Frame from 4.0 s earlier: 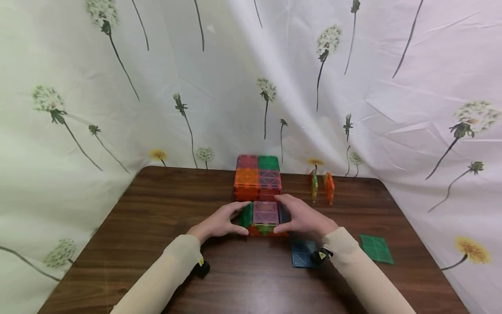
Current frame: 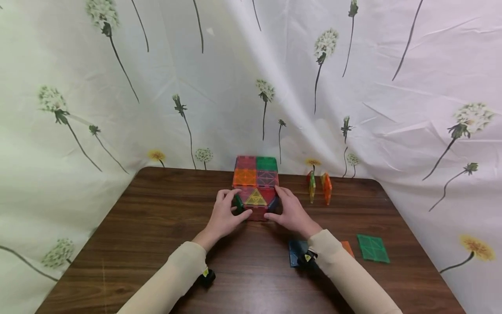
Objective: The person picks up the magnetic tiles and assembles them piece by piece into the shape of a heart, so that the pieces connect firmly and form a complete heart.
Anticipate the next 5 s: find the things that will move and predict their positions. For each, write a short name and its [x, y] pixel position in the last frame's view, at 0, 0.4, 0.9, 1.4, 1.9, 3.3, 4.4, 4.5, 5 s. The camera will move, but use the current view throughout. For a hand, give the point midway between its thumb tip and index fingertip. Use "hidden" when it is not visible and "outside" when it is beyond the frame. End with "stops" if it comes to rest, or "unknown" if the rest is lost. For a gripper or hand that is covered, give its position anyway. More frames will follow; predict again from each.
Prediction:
trapezoid magnetic tile block with purple end: [256, 202] [249, 204] [242, 204] [236, 197] [234, 190] stops
multicolored square magnetic tile box: [256, 173] [255, 176] [258, 180] [261, 183] [265, 185] stops
left hand: [236, 199] [237, 202] [229, 198] [223, 190] [217, 188] [212, 189] [271, 233] [280, 238] [299, 253]
right hand: [259, 199] [253, 208] [253, 202] [270, 182] [273, 191] [300, 184] [309, 188] [309, 188] [312, 184]

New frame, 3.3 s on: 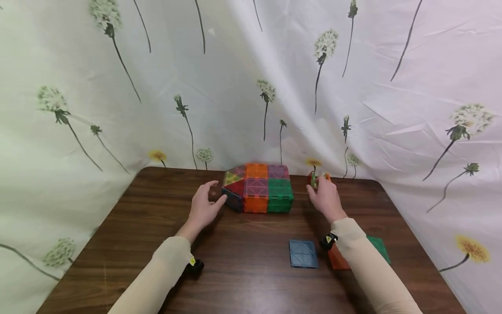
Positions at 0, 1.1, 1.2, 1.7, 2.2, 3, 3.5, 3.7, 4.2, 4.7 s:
blue square magnetic tile: [304, 254] [304, 254] [304, 254] [304, 254] [298, 255] [253, 228] [246, 226] [249, 230] [253, 233] [253, 234]
red, green and yellow triangle tile strip: [314, 181] [313, 185] [313, 185] [315, 182] [318, 182] [303, 194] [285, 221] [280, 229] stops
left hand: [213, 189] [272, 234] [281, 238] [299, 253] [292, 253] [245, 226] [238, 225] [242, 230] [246, 232] [249, 233]
right hand: [301, 185] [310, 189] [310, 188] [312, 185] [316, 187] [306, 199] [289, 222] [282, 229] [276, 230] [275, 229]

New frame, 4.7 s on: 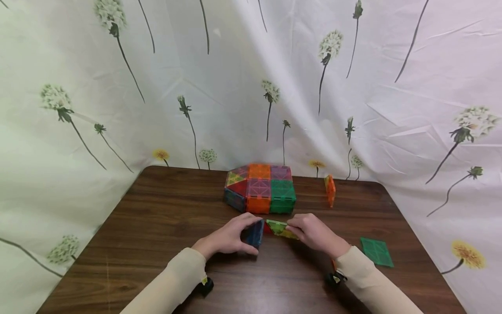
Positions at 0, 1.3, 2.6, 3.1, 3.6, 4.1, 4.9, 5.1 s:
orange and yellow triangle tile strip: [330, 190] [330, 190] [325, 187] [315, 197] [305, 222] [287, 239] [278, 242] [277, 243]
right hand: [277, 230] [324, 188] [323, 189] [318, 200] [307, 221] [290, 238] [277, 241] [276, 242]

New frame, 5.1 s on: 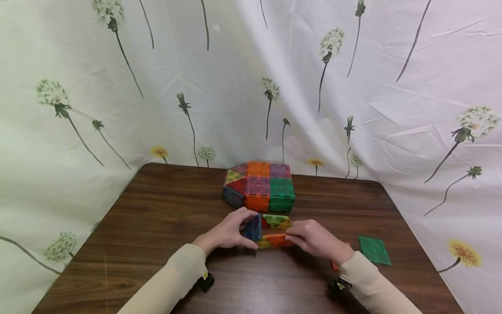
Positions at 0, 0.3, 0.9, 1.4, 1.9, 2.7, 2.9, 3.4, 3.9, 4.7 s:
orange square magnetic tile: [335, 265] [335, 265] [335, 265] [335, 265] [340, 251] [308, 237] [301, 235] [294, 233] stops
right hand: [275, 240] [273, 242] [278, 239] [313, 244] [322, 255] [294, 234] [288, 233] [279, 231] [277, 231] [295, 230]

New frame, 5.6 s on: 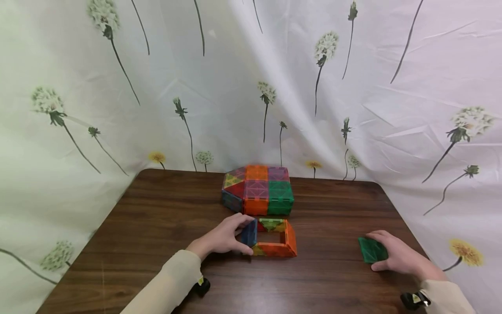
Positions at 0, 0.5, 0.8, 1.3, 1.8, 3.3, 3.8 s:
green square magnetic tile: [372, 250] [374, 250] [371, 250] [352, 241] [323, 230] [271, 231] [271, 232]
right hand: [356, 252] [359, 252] [357, 251] [337, 239] [311, 229] [262, 231] [275, 234]

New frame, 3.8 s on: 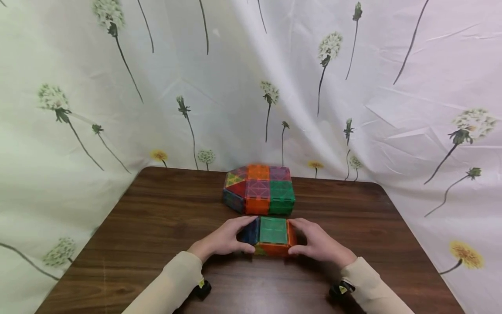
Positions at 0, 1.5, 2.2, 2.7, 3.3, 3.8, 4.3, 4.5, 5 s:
trapezoid magnetic tile block with purple end: [235, 189] [235, 189] [235, 189] [235, 189] [235, 189] [235, 189] [235, 189] [235, 189] [242, 180]
blue square magnetic tile: [250, 233] [250, 232] [249, 231] [248, 224] [247, 217] [248, 214] [249, 213] [249, 214] [246, 210]
red, green and yellow triangle tile strip: hidden [271, 219] [270, 226] [268, 219] [268, 212] stops
orange square magnetic tile: [291, 235] [290, 235] [289, 232] [287, 224] [287, 217] [287, 214] [287, 219] [288, 217] [284, 222]
green square magnetic tile: [273, 230] [271, 237] [269, 246] [268, 236] [268, 229] [268, 226] [270, 226] [271, 226] [264, 226]
left hand: [246, 231] [250, 222] [247, 225] [245, 218] [245, 212] [244, 209] [250, 208] [249, 208] [244, 208]
right hand: [276, 234] [277, 225] [274, 227] [274, 219] [273, 213] [274, 209] [274, 189] [272, 187] [275, 192]

